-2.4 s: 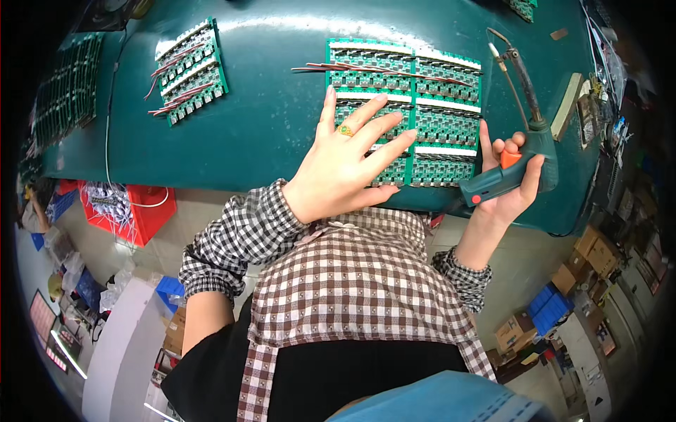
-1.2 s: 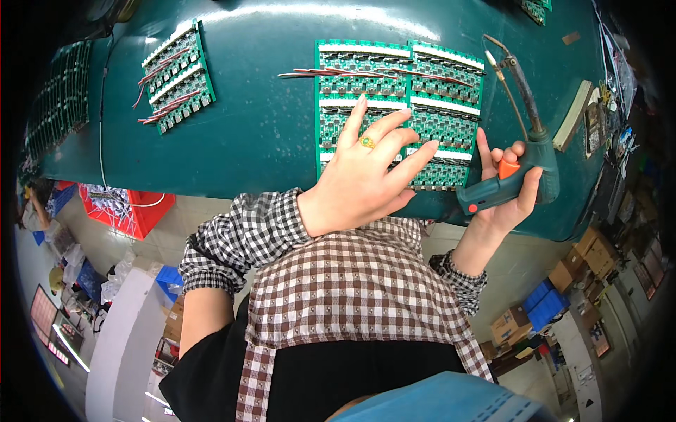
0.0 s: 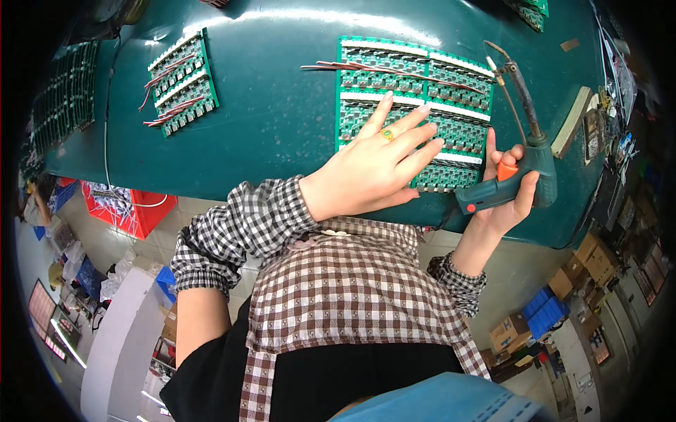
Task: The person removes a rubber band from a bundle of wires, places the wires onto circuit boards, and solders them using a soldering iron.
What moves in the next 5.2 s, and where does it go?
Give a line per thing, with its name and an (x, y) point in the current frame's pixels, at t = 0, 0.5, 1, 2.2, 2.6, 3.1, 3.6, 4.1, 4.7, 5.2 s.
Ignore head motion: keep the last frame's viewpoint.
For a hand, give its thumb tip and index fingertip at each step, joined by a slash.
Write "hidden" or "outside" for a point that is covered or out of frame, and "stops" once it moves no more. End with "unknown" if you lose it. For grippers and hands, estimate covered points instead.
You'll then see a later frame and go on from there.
green soldering gun with orange trigger: (537, 164) (551, 183) (530, 187) (549, 163) (556, 176) (576, 195) (578, 184) stops
large green circuit board panel: (423, 114) (435, 105) (434, 121) stops
bundle of red, white and black wires: (215, 3) (215, 3) (215, 3) (215, 3) (215, 3) (239, 23) (334, 41) (374, 57) (337, 74) (366, 64)
yellow rubber band: hidden hidden hidden hidden hidden (238, 21) (335, 32) (380, 60) (333, 74) (381, 65)
left hand: (409, 193)/(444, 146) (425, 178)/(455, 132) (424, 94)/(432, 81) outside outside (227, 25)/outside (314, 40)/(300, 6) (345, 64)/(299, 7) (302, 58)/(324, 48) (283, 78)/(321, 47)
right hand: (538, 176)/(521, 149) (547, 198)/(533, 167) (527, 212)/(503, 177) (551, 171)/(531, 144) (559, 181)/(541, 154) (584, 200)/(577, 187) (571, 184)/(566, 200) (359, 94)/(373, 32) (339, 94)/(354, 45) (390, 65)/(369, 46)

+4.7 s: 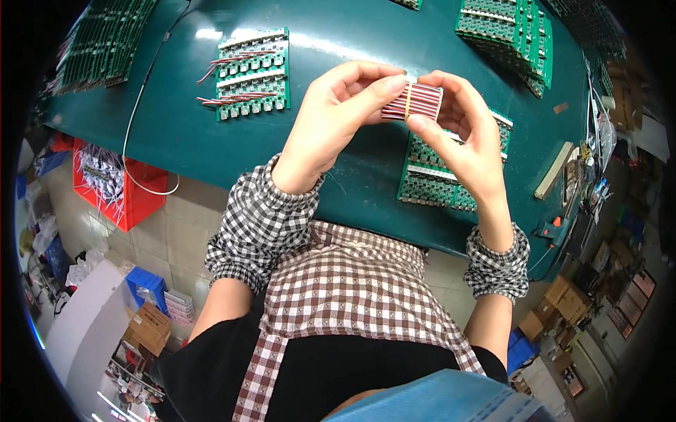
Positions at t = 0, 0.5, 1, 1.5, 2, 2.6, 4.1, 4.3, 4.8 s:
bundle of red, white and black wires: (412, 102) (436, 101) (408, 116) (396, 115) (386, 116) (381, 116) (399, 128) (399, 130) (403, 132)
yellow rubber band: (408, 101) (446, 105) (410, 114) hidden hidden (383, 113) (405, 117) (406, 119) (413, 119)
left hand: (392, 79)/(401, 76) (383, 90)/(397, 75) (401, 74)/(423, 85) (406, 85)/(422, 87) (392, 79)/(427, 91) (391, 76)/(410, 90) (417, 96)/(434, 101) (419, 101)/(435, 106) (427, 101)/(438, 107)
right hand: (412, 119)/(427, 83) (460, 109)/(435, 87) (432, 114)/(399, 118) (430, 110)/(383, 120) (423, 115)/(372, 138) (410, 122)/(411, 106) (424, 127)/(427, 115) stops

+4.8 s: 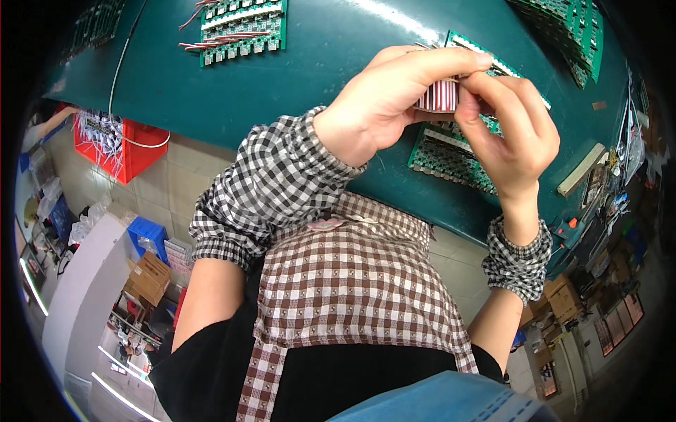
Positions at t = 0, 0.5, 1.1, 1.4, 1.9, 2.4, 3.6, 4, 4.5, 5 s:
bundle of red, white and black wires: (437, 94) (464, 83) (455, 71) (450, 72) (429, 94) (431, 89) outside outside outside outside
yellow rubber band: (449, 80) hidden hidden hidden hidden (434, 93) (477, 162) (492, 142) (582, 123) hidden
left hand: (470, 60)/(481, 71) (478, 80)/(483, 85) (468, 63)/(474, 80) (465, 58)/(477, 80) (468, 73)/(482, 85) (458, 61)/(464, 66) outside outside outside outside
right hand: (466, 93)/(473, 82) (484, 98)/(487, 86) (481, 92)/(479, 78) (481, 90)/(476, 78) (470, 101)/(473, 85) (459, 110)/(463, 94) (491, 172)/(500, 165) (501, 152)/(509, 148) (581, 137)/(583, 139) (614, 150)/(618, 154)

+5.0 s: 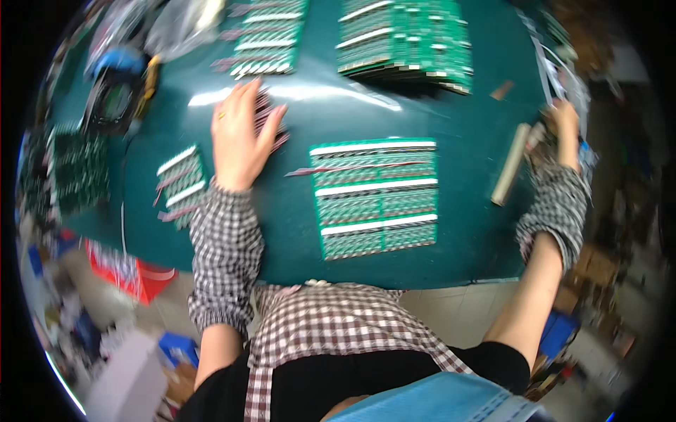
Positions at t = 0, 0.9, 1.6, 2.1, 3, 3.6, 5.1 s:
green soldering gun with orange trigger: hidden (529, 217) (540, 218) (603, 311) (451, 249) (434, 241) (401, 242)
bundle of red, white and black wires: (267, 119) (268, 143) (268, 143) (268, 143) hidden hidden hidden
short red, white and black wire: hidden hidden hidden (285, 113) (318, 198) (330, 203) (320, 202)
left hand: (280, 111)/(258, 83) (260, 107)/(256, 101) (257, 98)/(254, 94) (281, 119)/(278, 119) (323, 200)/(319, 196) (313, 212)/(322, 205) (326, 203)/(323, 198)
right hand: (547, 107)/(554, 107) (527, 207)/(523, 228) (537, 208)/(527, 226) (610, 304)/(611, 291) (485, 253)/(478, 234) (467, 252)/(463, 234) (438, 265)/(429, 243)

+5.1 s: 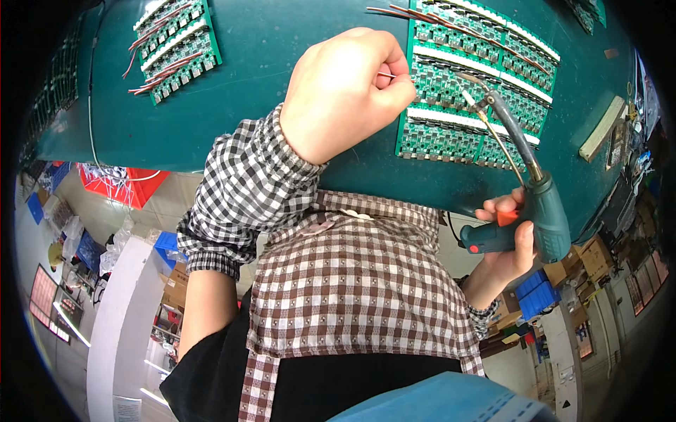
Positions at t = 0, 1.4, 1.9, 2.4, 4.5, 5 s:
green soldering gun with orange trigger: (542, 203) (522, 204) stops
right hand: (528, 227)/(519, 187) (500, 230)/(504, 190) (495, 231)/(502, 191) (494, 231)/(503, 191) (491, 236)/(504, 196) unknown

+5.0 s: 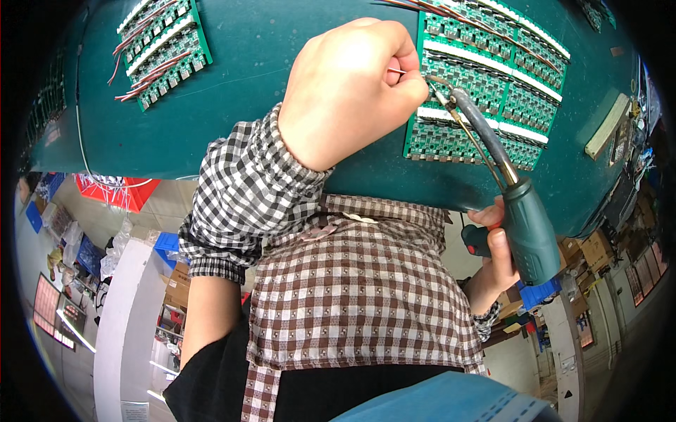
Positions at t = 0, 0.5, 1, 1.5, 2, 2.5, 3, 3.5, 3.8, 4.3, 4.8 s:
green soldering gun with orange trigger: (528, 209) (530, 209) (608, 308) (607, 239) (548, 222) (535, 215) (533, 215) (533, 215) (533, 216) (537, 221) (537, 223)
short red, white and black wire: (398, 71) (398, 69) (369, 76) (379, 66) (396, 73) (408, 76) stops
left hand: (405, 70)/(403, 66) (406, 69)/(401, 64) (388, 79)/(383, 75) (397, 74)/(389, 63) (410, 76)/(400, 67) (410, 77)/(407, 71) stops

